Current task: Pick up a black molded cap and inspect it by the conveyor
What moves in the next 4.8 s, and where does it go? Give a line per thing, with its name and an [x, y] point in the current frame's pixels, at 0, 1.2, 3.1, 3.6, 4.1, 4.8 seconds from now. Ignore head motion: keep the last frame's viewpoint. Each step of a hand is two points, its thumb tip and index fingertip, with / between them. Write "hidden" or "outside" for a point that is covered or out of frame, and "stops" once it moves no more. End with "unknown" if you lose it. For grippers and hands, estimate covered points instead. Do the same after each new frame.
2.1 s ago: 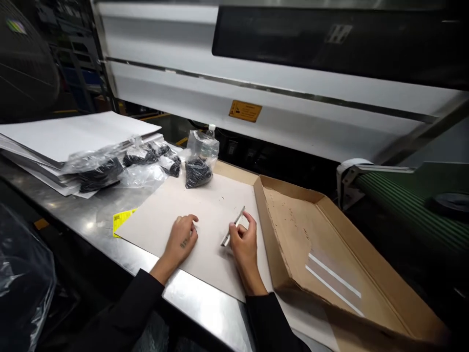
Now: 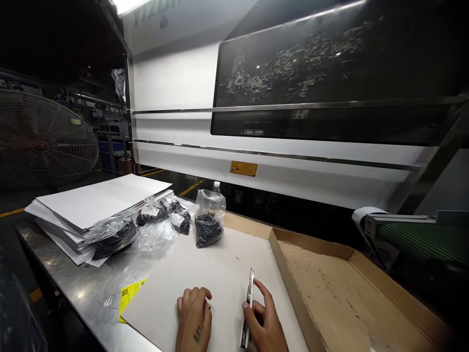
silver utility knife: [248, 306] [249, 289] hidden hidden [243, 299] [266, 292]
round black molded cap: outside outside outside [327, 270] [351, 270] [242, 262]
left hand: [204, 305]/[213, 303] [206, 308]/[215, 305] [226, 190]/[226, 189] [321, 269]/[321, 261] [295, 250]/[303, 250] [227, 269]/[230, 262]

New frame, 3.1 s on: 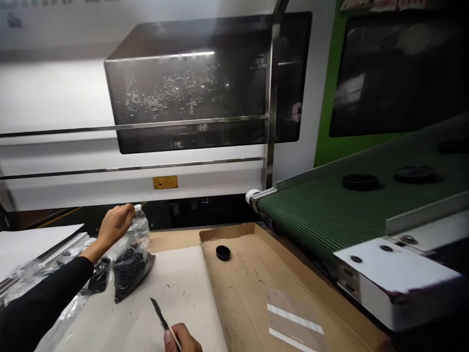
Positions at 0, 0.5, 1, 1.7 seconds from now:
silver utility knife: hidden hidden [168, 333] [181, 313]
round black molded cap: [223, 252] [222, 255] [198, 264] [138, 328]
left hand: [133, 213]/[135, 211] [231, 251]/[231, 244] [196, 252]/[206, 247] [126, 320]/[142, 301]

